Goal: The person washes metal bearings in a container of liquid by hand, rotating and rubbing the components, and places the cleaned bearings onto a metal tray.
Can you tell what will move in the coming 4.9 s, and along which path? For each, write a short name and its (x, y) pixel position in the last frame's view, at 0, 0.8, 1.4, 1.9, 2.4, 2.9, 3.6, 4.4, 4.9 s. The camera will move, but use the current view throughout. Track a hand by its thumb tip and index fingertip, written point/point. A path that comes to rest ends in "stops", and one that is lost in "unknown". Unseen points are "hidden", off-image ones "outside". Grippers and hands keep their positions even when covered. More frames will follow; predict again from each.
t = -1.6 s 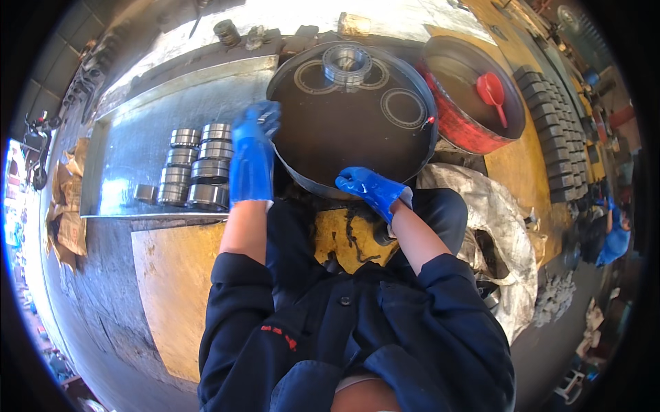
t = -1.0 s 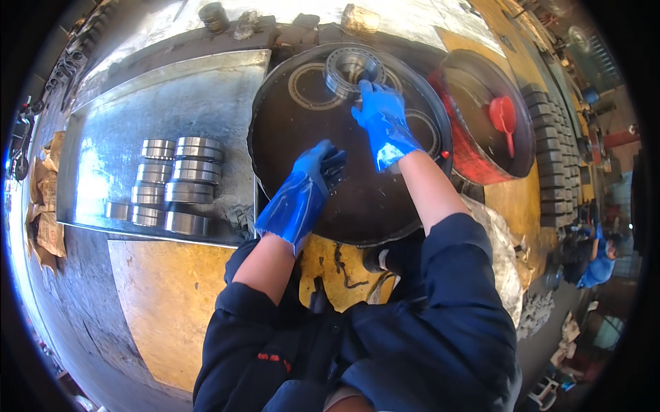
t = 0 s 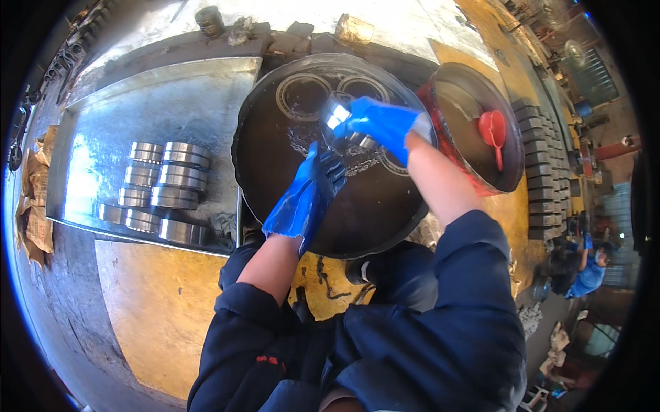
steel roller bearing: (348, 126) (311, 192) (312, 190) (307, 191) (308, 191) (302, 188) stops
left hand: (313, 141)/(336, 153) (300, 168)/(309, 179) (328, 202)/(292, 180) (315, 195)/(282, 173) (310, 191)/(282, 174) stops
right hand: (344, 131)/(343, 125) (294, 211)/(297, 197) (310, 231)/(303, 220) (290, 213)/(287, 217) (293, 198)/(281, 194) (285, 210)/(279, 205) (289, 206)/(282, 205) (286, 205)/(279, 204) (292, 206)/(287, 206)

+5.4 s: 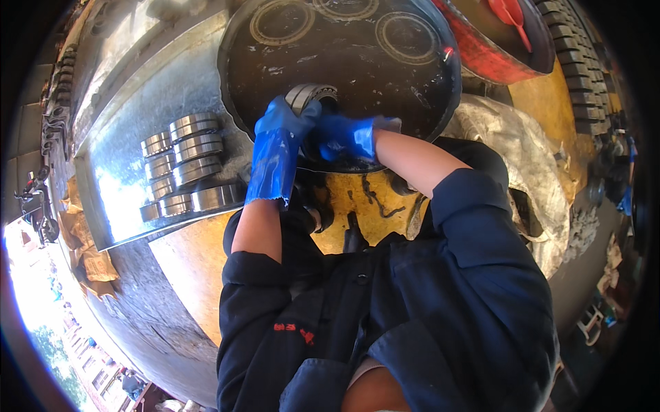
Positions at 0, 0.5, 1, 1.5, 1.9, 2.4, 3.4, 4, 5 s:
steel roller bearing: (310, 110) (316, 109) (311, 111) (329, 103) (311, 113) (294, 124) (308, 113) (307, 112) (312, 110)
left hand: (319, 103)/(286, 104) (324, 96)/(291, 101) (322, 96)/(289, 101) (337, 89)/(307, 91) (323, 95)/(292, 100) (301, 105)/(273, 115) (316, 93)/(285, 96) (315, 94)/(288, 100) (322, 91)/(293, 99)
right hand: (310, 132)/(305, 132) (301, 131)/(293, 125) (313, 145)/(306, 146) (327, 125)/(326, 132) (297, 127)/(285, 126) (296, 146)/(298, 152) (298, 141)/(284, 124) (300, 140)/(287, 131) (306, 135)/(300, 127)

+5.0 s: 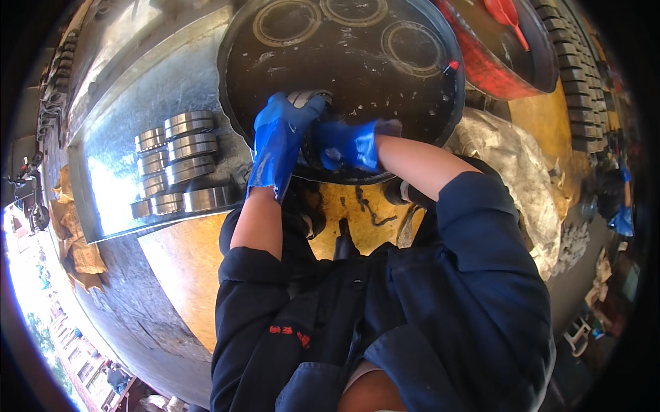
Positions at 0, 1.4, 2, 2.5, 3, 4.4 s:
left hand: (321, 99)/(291, 104) (319, 99)/(288, 104) (319, 99)/(289, 103) (315, 100)/(286, 106) (321, 94)/(291, 102) (327, 121)/(314, 112)
right hand: (301, 141)/(296, 132) (307, 137)/(296, 133) (297, 133)/(285, 131) (289, 138)/(283, 137) (305, 149)/(300, 150) (340, 131)/(333, 135)

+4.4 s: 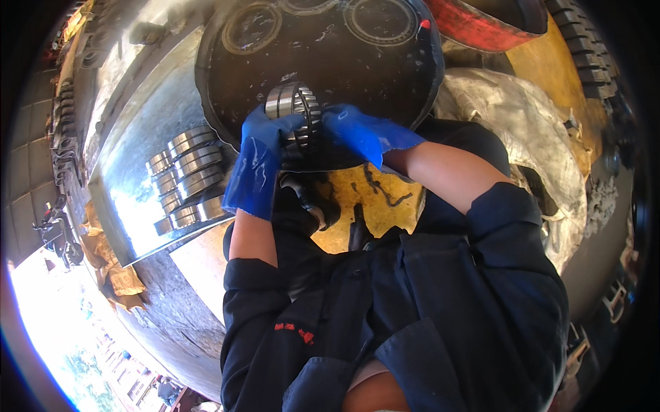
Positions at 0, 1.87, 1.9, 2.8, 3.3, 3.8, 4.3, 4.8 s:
steel roller bearing: (293, 113) (295, 124) (294, 123) (286, 122) (295, 123) (288, 121) (276, 123) (279, 122)
left hand: (299, 114)/(288, 108) (282, 124)/(249, 112) (282, 123)/(249, 112) (272, 124)/(247, 114) (276, 122)/(248, 112) (271, 123)/(248, 114) (262, 129)/(240, 120) (263, 128)/(240, 120)
right hand: (319, 120)/(316, 125) (279, 102)/(281, 99) (278, 100)/(280, 100) (282, 115)/(289, 91) (279, 112)/(276, 103) (279, 109)/(289, 82) (288, 139)/(304, 106) (285, 133)/(302, 103)

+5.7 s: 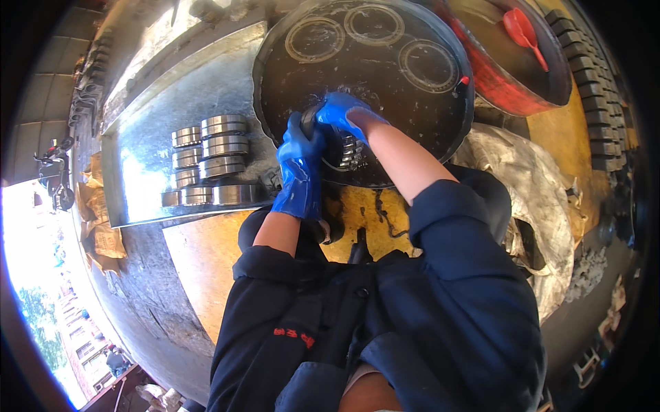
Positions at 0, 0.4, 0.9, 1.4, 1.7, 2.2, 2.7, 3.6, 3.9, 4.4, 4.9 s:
right hand: (317, 119)/(320, 109) (335, 152)/(342, 140) (323, 130)/(343, 110) (322, 125)/(330, 105) (321, 128)/(341, 105) (330, 150)/(351, 120) (324, 143)/(339, 117) (320, 116)/(327, 94) (322, 142)/(338, 115) (318, 126)/(320, 115) (315, 123)/(317, 108)

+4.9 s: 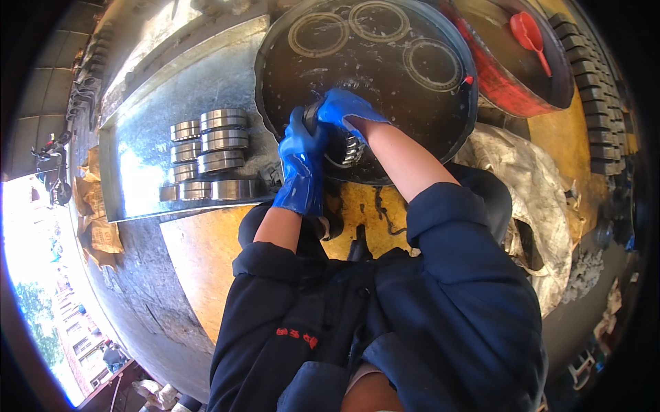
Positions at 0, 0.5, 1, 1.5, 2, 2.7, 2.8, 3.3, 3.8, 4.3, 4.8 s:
left hand: (319, 122)/(299, 108) (320, 122)/(300, 108) (314, 125)/(293, 112) (317, 123)/(298, 109) (317, 123)/(297, 110) (313, 123)/(298, 107) (308, 123)/(292, 109) (310, 98)/(321, 106) (322, 96)/(332, 104) (335, 108)/(315, 105) (340, 105)/(324, 104)
right hand: (322, 117)/(324, 102) (328, 122)/(333, 97) (328, 137)/(348, 110) (337, 139)/(350, 119) (330, 133)/(341, 118) (361, 141)/(359, 138) (347, 139)/(344, 136) (348, 146)/(344, 137) (329, 155)/(329, 148) (328, 162)/(321, 148) (332, 157)/(325, 153)

